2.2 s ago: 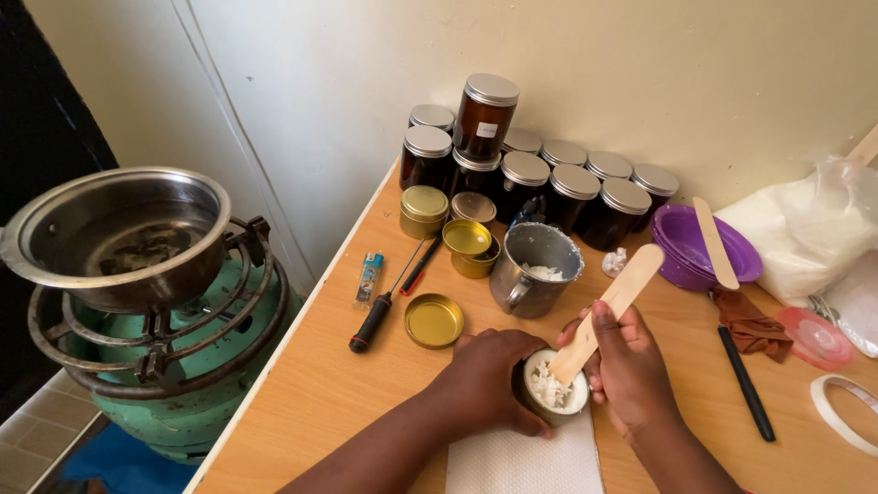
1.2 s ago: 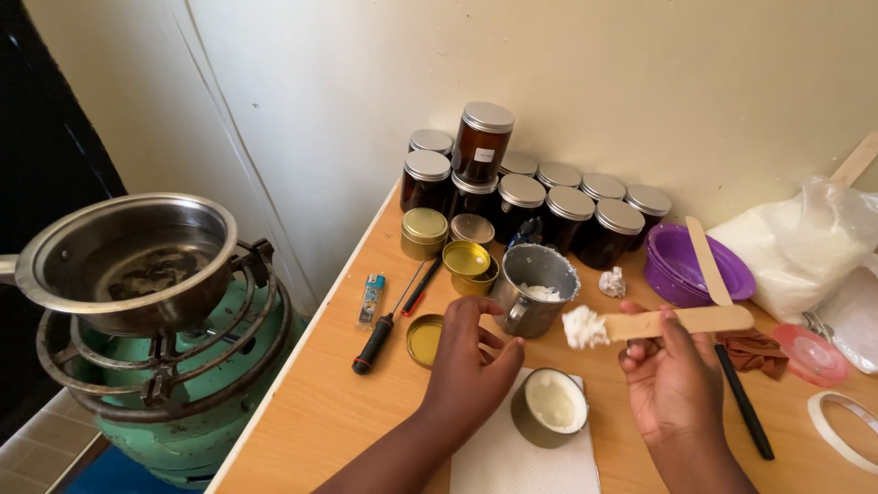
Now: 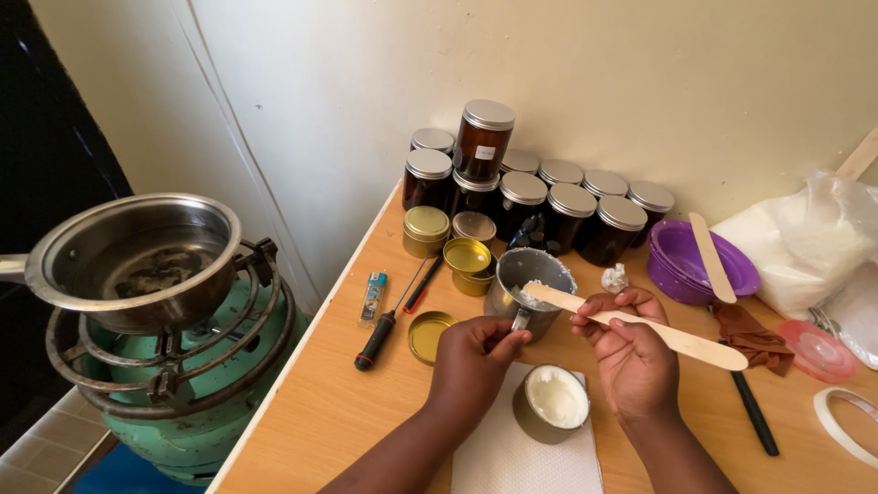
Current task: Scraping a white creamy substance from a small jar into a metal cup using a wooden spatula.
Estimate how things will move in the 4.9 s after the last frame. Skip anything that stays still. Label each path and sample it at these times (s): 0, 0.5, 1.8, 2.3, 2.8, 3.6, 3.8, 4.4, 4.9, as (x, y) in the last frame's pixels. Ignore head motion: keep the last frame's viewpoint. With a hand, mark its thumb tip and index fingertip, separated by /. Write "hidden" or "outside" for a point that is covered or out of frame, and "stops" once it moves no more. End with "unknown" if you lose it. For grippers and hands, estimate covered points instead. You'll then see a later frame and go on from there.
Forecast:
wooden spatula: (635, 327) (685, 330) (688, 327) (700, 340) (700, 320) (682, 343) (689, 353) (671, 376) (667, 362)
left hand: (529, 334)/(519, 351) (525, 333)/(516, 345) (519, 330)/(508, 315) (517, 328)/(511, 331) (529, 333)/(501, 337) (558, 458)/(549, 374) (554, 451)/(549, 376) (553, 452)/(555, 381) (552, 452)/(554, 386)
right hand: (615, 327)/(622, 305) (666, 332)/(670, 309) (677, 319)/(682, 301) (683, 341)/(690, 311) (702, 318)/(698, 302) (683, 340)/(656, 337) (678, 350)/(659, 347) (644, 370)/(631, 364) (637, 359)/(624, 358)

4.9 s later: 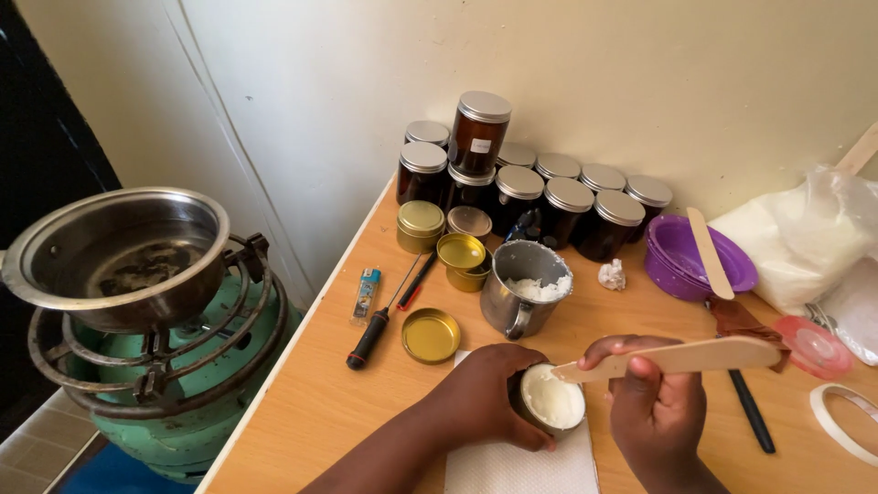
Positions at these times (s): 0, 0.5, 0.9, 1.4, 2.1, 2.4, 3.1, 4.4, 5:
wooden spatula: (667, 360) (675, 351) (623, 407) (626, 390) (626, 339) (622, 333) (657, 340) (618, 415) (622, 339)
left hand: (549, 451)/(551, 383) (551, 452)/(555, 382) (549, 454)/(551, 387) (549, 451)/(552, 377) (550, 453)/(556, 381) (550, 454)/(552, 380) (538, 451)/(551, 357) (547, 464)/(554, 378) (548, 462)/(554, 380)
right hand: (636, 357)/(623, 355) (664, 347)/(640, 343) (601, 403)/(591, 392) (597, 384)/(579, 370) (609, 338)/(598, 347) (616, 327)/(597, 336) (661, 328)/(634, 339) (598, 407)/(590, 392) (603, 343)/(591, 353)

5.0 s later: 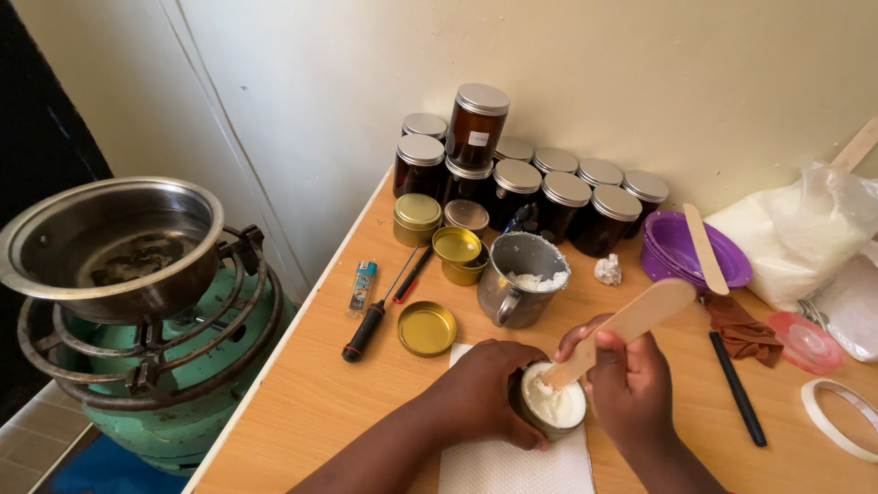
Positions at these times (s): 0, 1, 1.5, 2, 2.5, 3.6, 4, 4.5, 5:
wooden spatula: (617, 332) (622, 410) (626, 385) (625, 323) (657, 368) (649, 405) (595, 414) (630, 323) (629, 326)
left hand: (542, 453)/(548, 373) (545, 451)/(548, 373) (543, 450)/(547, 372) (543, 448)/(547, 364) (524, 438)/(545, 347) (546, 448)/(546, 363) (541, 441)/(546, 361) (545, 446)/(547, 362) (542, 443)/(544, 352)
right hand: (598, 336)/(586, 346) (597, 397)/(591, 386) (598, 375)/(583, 363) (617, 318)/(597, 330) (632, 366)/(612, 367) (621, 400)/(600, 379) (571, 397)/(564, 397) (617, 322)/(599, 333) (617, 321)/(607, 325)

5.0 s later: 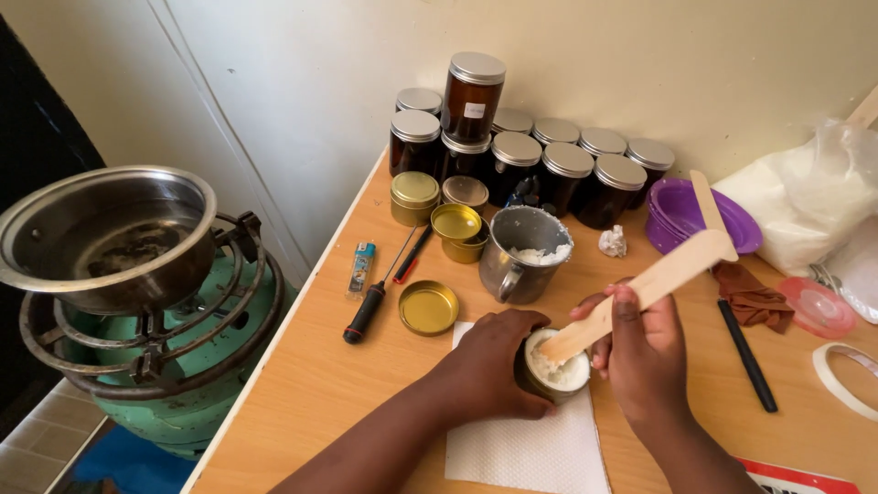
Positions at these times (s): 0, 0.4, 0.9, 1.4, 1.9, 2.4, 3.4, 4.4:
wooden spatula: (635, 295) (658, 360) (647, 367) (628, 326) (608, 294) (669, 333) (616, 297) (652, 370)
left hand: (548, 415)/(549, 325) (542, 413)/(552, 343) (538, 418)/(552, 351) (535, 419)/(552, 345) (538, 420)/(553, 342) (553, 426)/(548, 334) (545, 426)/(553, 348) (546, 424)/(550, 341)
right hand: (623, 291)/(612, 295) (615, 357)/(604, 349) (611, 366)/(598, 348) (596, 331)/(588, 331) (606, 287)/(590, 298) (629, 336)/(614, 334) (591, 306)/(582, 309) (606, 362)/(594, 347)

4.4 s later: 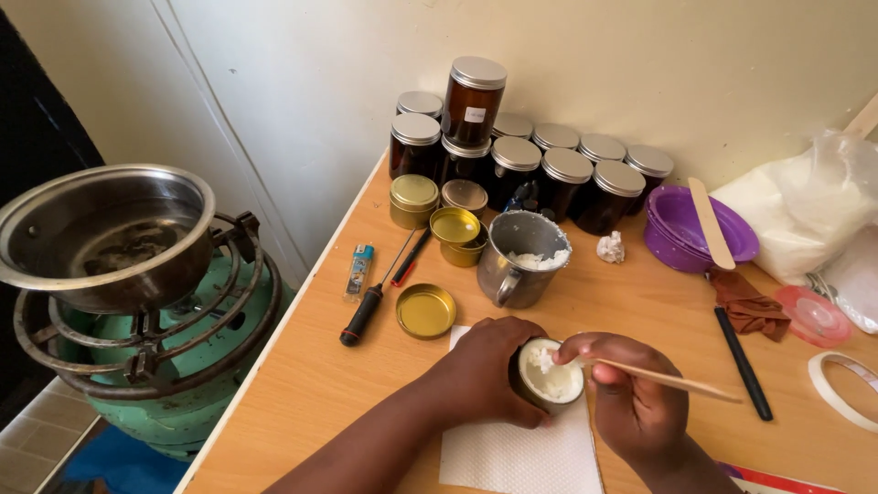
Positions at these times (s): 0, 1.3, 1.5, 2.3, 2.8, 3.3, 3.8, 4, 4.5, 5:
wooden spatula: (649, 376) (666, 321) (678, 346) (615, 296) (597, 303) (624, 310) (678, 288) (674, 287) (606, 323) (647, 323)
left hand: (542, 429)/(548, 346) (528, 432)/(553, 323) (551, 447)/(545, 331) (534, 425)/(553, 350) (535, 426)/(556, 351) (562, 435)/(547, 326) (511, 307)/(494, 281) (521, 316)/(506, 278) (527, 314)/(504, 330) (527, 309)/(481, 330)
right hand: (603, 368)/(591, 352) (633, 326)/(619, 326) (631, 344)/(611, 343) (592, 305)/(578, 314) (595, 292)/(577, 312) (623, 293)/(610, 299) (674, 274)/(667, 275) (660, 268)/(651, 258) (569, 317)/(572, 316) (609, 305)/(603, 320)

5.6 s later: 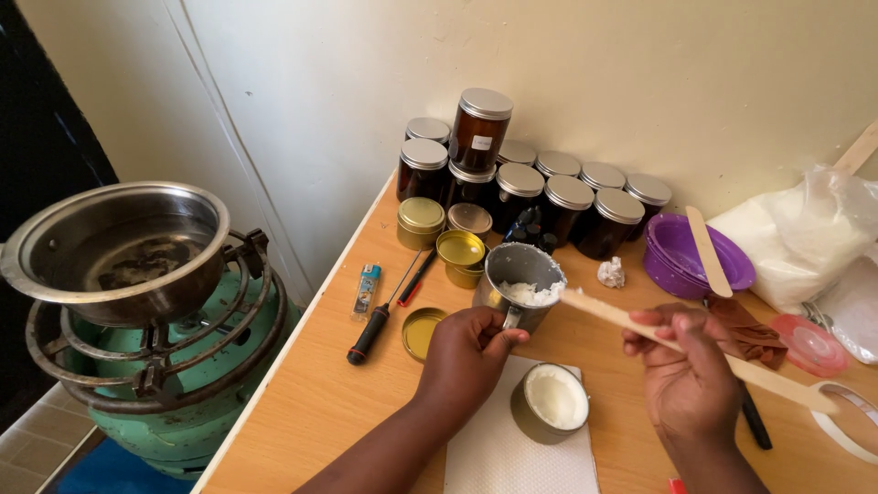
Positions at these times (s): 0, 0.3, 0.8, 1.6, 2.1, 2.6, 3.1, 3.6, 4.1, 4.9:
wooden spatula: (697, 351) (632, 318) (663, 325) (712, 329) (672, 346) (658, 349) (663, 342) (647, 338) (702, 344) (677, 351)
metal cup with handle: (519, 287) (520, 288) (522, 289) (522, 286) (528, 289) (530, 291) (535, 292) (532, 287) stops
left hand: (526, 331)/(489, 351) (531, 336)/(496, 353) (528, 332)/(492, 350) (523, 331)/(505, 349) (535, 344)/(502, 366) (540, 354)/(533, 361) (539, 351)/(521, 366) (530, 339)/(516, 355) (522, 329)/(495, 357) (526, 336)/(494, 360)
right hand: (680, 324)/(664, 338) (675, 299)/(621, 297) (673, 294)/(666, 301) (687, 300)/(678, 292) (638, 313)/(630, 303) (626, 317)/(622, 308) (624, 314)/(611, 313) (615, 324)/(607, 325) (689, 331)/(674, 334) (657, 320)/(637, 338)

